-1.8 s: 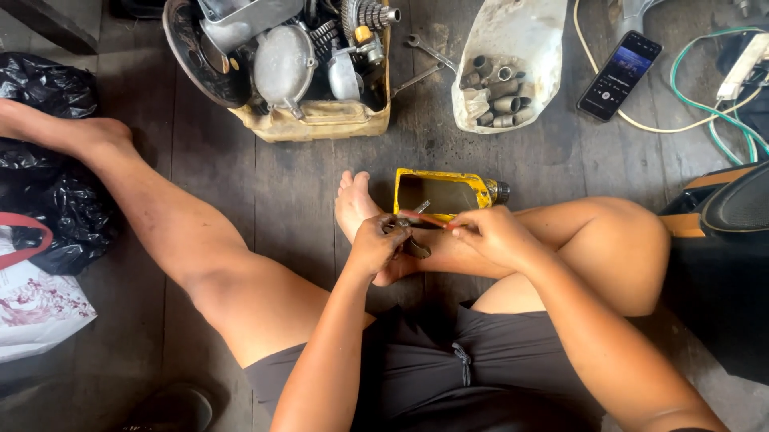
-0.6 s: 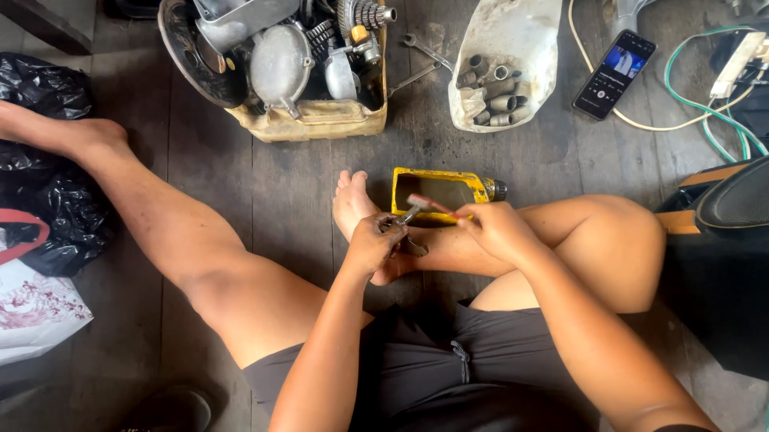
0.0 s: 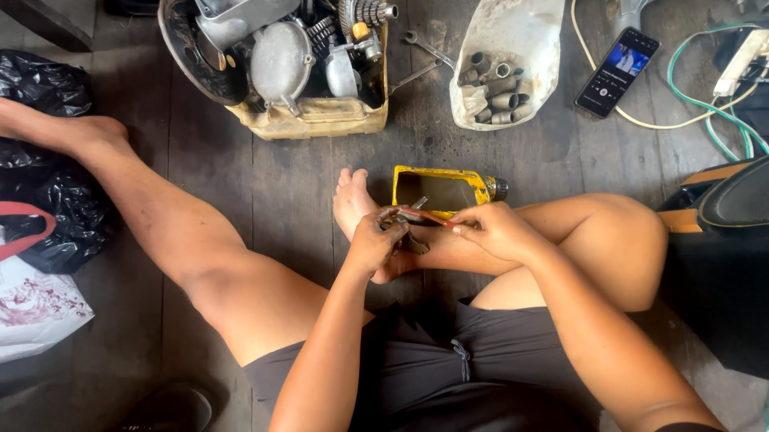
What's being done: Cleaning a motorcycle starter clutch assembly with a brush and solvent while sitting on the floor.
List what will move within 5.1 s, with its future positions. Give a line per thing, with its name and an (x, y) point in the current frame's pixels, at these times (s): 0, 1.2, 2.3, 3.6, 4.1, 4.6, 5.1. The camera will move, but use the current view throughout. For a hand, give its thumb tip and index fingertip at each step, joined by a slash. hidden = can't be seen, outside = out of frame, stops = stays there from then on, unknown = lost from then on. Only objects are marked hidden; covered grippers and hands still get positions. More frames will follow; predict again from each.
red toothbrush: (434, 218) (451, 204) (451, 206) (451, 207) (447, 212) (437, 219) (446, 208)

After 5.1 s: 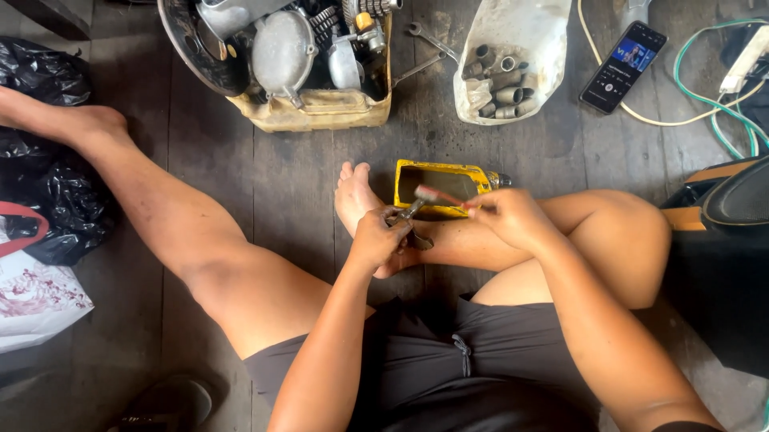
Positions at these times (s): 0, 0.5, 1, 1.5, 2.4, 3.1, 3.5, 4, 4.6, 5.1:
red toothbrush: (452, 200) (455, 193) (448, 201) (450, 195) (436, 218) (460, 196) (435, 206) (442, 197) (438, 199) (443, 193)
left hand: (412, 221)/(407, 217) (412, 218)/(410, 222) (412, 241)/(396, 219) (413, 244)/(396, 218) (413, 240)/(396, 218) (410, 240)/(398, 220) (400, 224)/(396, 214) (399, 224)/(398, 219) (396, 222)/(398, 221) (392, 216)/(392, 214)
right hand: (476, 210)/(472, 208) (476, 211)/(474, 205) (466, 216)/(464, 209) (472, 213)/(467, 209) (462, 223)/(460, 218) (476, 214)/(475, 208) (457, 220)/(453, 213) (462, 218)/(456, 212) (460, 218)/(457, 212) (462, 217)/(461, 209)

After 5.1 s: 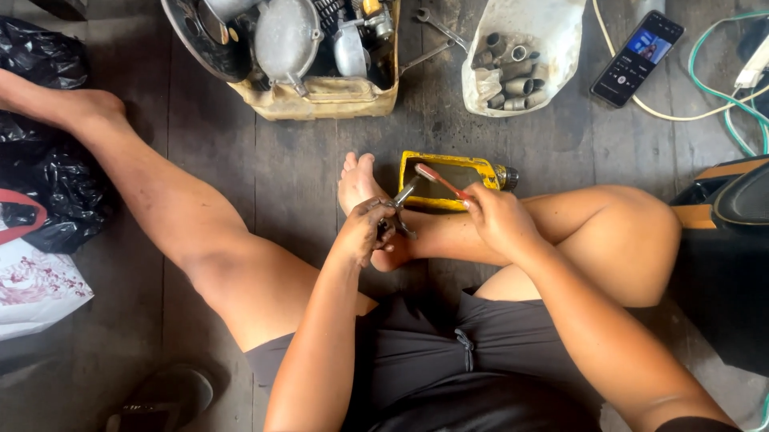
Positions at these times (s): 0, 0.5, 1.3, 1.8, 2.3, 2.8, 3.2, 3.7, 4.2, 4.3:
left hand: (395, 208)/(395, 206) (394, 209)/(395, 208) (399, 207)/(397, 209) (401, 202)/(400, 204) stops

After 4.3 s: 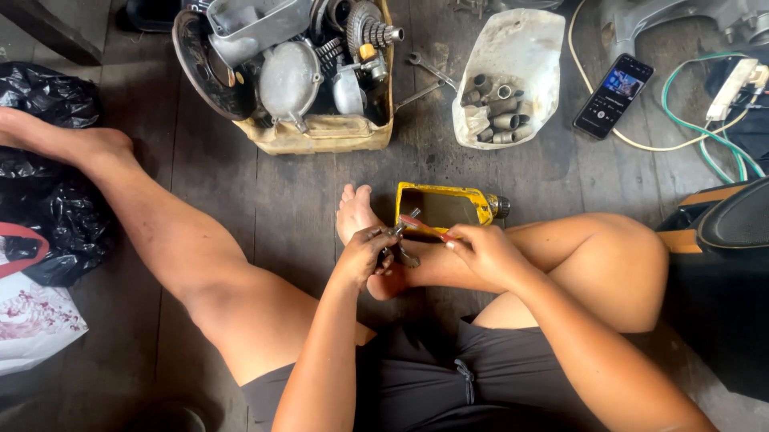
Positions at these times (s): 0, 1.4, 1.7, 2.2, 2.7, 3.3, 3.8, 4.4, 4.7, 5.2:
red toothbrush: (434, 233) (441, 224) (441, 225) (428, 239) (415, 234) (421, 237) (421, 227) (408, 240) (417, 236) (407, 245)
metal starter shaft with toothed gear segment: (398, 239) (398, 238) (397, 240) (398, 242) (399, 242) (400, 233) (404, 226) (386, 234) (382, 234) (382, 239)
left hand: (398, 235)/(396, 237) (398, 236)/(399, 239) (398, 238)/(398, 240) (399, 239)/(399, 240) (399, 240)/(397, 241) (397, 235)/(399, 239) (401, 226)/(401, 233) (375, 218)/(373, 223) (369, 222)/(371, 228) (366, 225)/(361, 207)
right hand: (455, 245)/(452, 239) (457, 244)/(454, 236) (461, 241)/(455, 238) (453, 249)/(449, 242) (437, 254)/(432, 248) (444, 257)/(440, 254) (444, 248)/(443, 247) (432, 256)/(430, 253) (437, 256)/(436, 252) (432, 262)/(430, 259)

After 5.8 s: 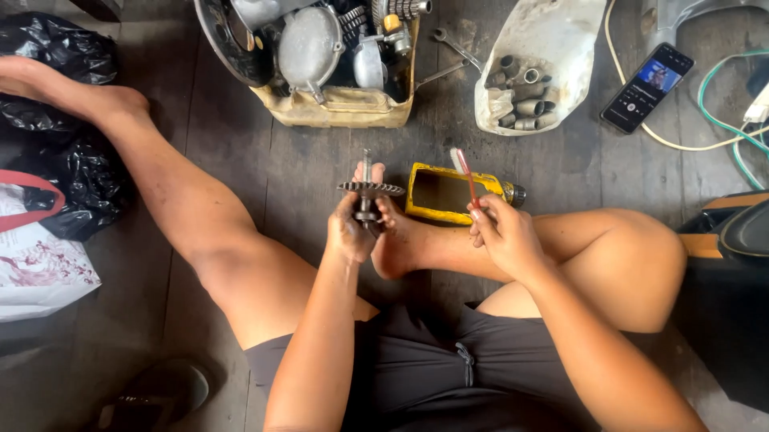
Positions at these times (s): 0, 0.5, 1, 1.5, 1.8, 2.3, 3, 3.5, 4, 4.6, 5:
red toothbrush: (470, 182) (463, 233) (453, 231) (453, 235) (454, 232) (458, 216) (469, 228) (483, 225) (472, 229) (471, 226) (478, 212)
metal starter shaft with toothed gear segment: (367, 192) (406, 199) (409, 202) (411, 208) (409, 207) (417, 208) (423, 211) (421, 217) (417, 216) (416, 211) (426, 222)
left hand: (352, 185)/(379, 187) (409, 186)/(415, 197) (417, 197)/(422, 210) (415, 200)/(421, 212) (412, 199)/(419, 211) (423, 207)/(416, 215) (430, 210)/(423, 218) (424, 214)/(422, 223) (424, 214)/(423, 222) (424, 213)/(424, 220) (432, 224)/(434, 228)
right hand: (472, 216)/(472, 209) (472, 260)/(471, 258) (463, 260)/(461, 259) (463, 264)/(462, 266) (464, 264)/(461, 262) (482, 241)/(478, 234) (499, 238)/(493, 241) (497, 242)/(489, 241) (498, 245)/(489, 242) (495, 231)/(499, 226) (478, 208)/(507, 202)

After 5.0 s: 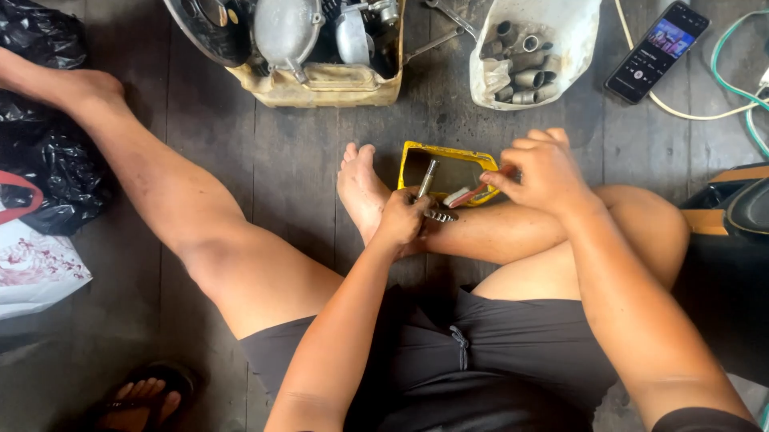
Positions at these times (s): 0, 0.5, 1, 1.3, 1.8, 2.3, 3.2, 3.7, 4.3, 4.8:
red toothbrush: (477, 190) (475, 189) (464, 198) (458, 213) (459, 210) (475, 200) (476, 200) (460, 197) (454, 184) (455, 184)
metal starter shaft with toothed gear segment: (425, 200) (426, 196) (427, 198) (425, 198) (426, 198) (429, 194) (426, 193) (432, 202) (419, 186) (422, 185)
left hand: (431, 203)/(434, 207) (432, 199)/(433, 205) (433, 203)/(436, 207) (432, 200)/(435, 205) (434, 200)/(437, 205) (434, 198)/(437, 207) (436, 194)/(434, 204) (442, 195)/(436, 200) (409, 170)/(418, 182) (413, 173)/(419, 181)
right hand: (477, 185)/(508, 178) (474, 186)/(505, 179) (469, 192)/(497, 183) (465, 196)/(494, 188) (464, 201)/(492, 191) (471, 197)/(501, 186) (474, 194)/(504, 189) (467, 186)/(476, 184) (626, 106)/(661, 66) (625, 97)/(655, 61)

